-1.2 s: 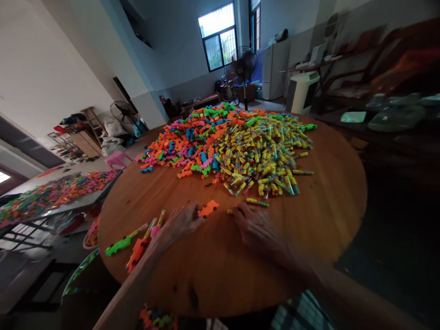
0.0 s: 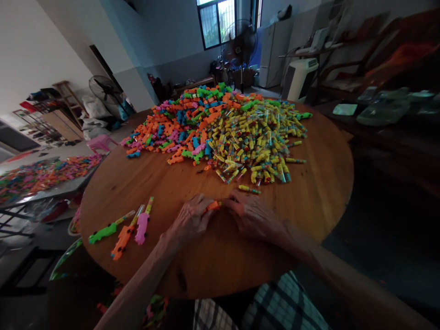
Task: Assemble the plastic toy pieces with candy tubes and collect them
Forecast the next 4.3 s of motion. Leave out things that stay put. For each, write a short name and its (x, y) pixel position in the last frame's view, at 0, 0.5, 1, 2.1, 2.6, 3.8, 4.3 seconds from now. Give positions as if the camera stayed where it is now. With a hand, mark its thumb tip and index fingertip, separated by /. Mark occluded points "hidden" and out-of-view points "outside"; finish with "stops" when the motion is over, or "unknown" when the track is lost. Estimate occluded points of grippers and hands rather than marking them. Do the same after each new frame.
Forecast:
orange plastic toy car: (212, 206) (214, 205) (214, 207) (139, 223) stops
yellow candy tube: (221, 204) (224, 205) (225, 209) hidden hidden (160, 206) (160, 206)
green plastic toy car: hidden hidden hidden (192, 156) (194, 175) (212, 198) (212, 198)
yellow candy tube: (249, 190) (249, 190) (249, 190) (240, 192) (239, 191) (224, 195) (227, 193)
left hand: (213, 209)/(215, 209) (213, 208)/(216, 207) (213, 208)/(215, 207) (199, 161)/(196, 159) (191, 182)/(189, 177) (211, 201)/(214, 202) (212, 201)/(215, 200)
right hand: (234, 211)/(225, 207) (232, 213)/(226, 213) (228, 214)/(225, 214) (247, 200)/(241, 197) (249, 202)/(241, 200) (232, 201)/(224, 200) (233, 200)/(228, 197)

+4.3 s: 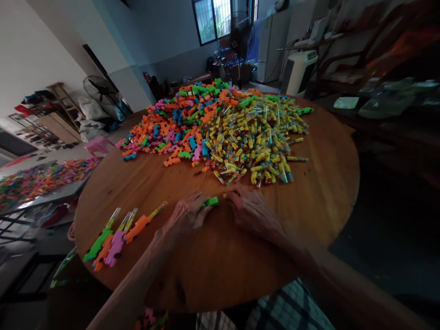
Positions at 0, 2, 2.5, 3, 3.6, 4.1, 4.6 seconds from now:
green plastic toy car: (210, 202) (181, 201) (180, 202) (181, 202) (189, 205) (207, 210) (213, 208)
yellow candy tube: (226, 196) hidden (219, 214) (219, 214) (225, 212) (229, 211) (225, 207)
left hand: (210, 205)/(214, 204) (180, 208)/(184, 207) (177, 207)/(178, 205) (178, 207)/(179, 204) (187, 207)/(189, 203) (209, 212)/(210, 210) (213, 212)/(216, 212)
right hand: (233, 203)/(227, 199) (192, 180)/(201, 201) (144, 146)/(146, 161) (147, 159)/(143, 166) (231, 214)/(230, 211) (238, 213)/(225, 209) (233, 213)/(225, 211)

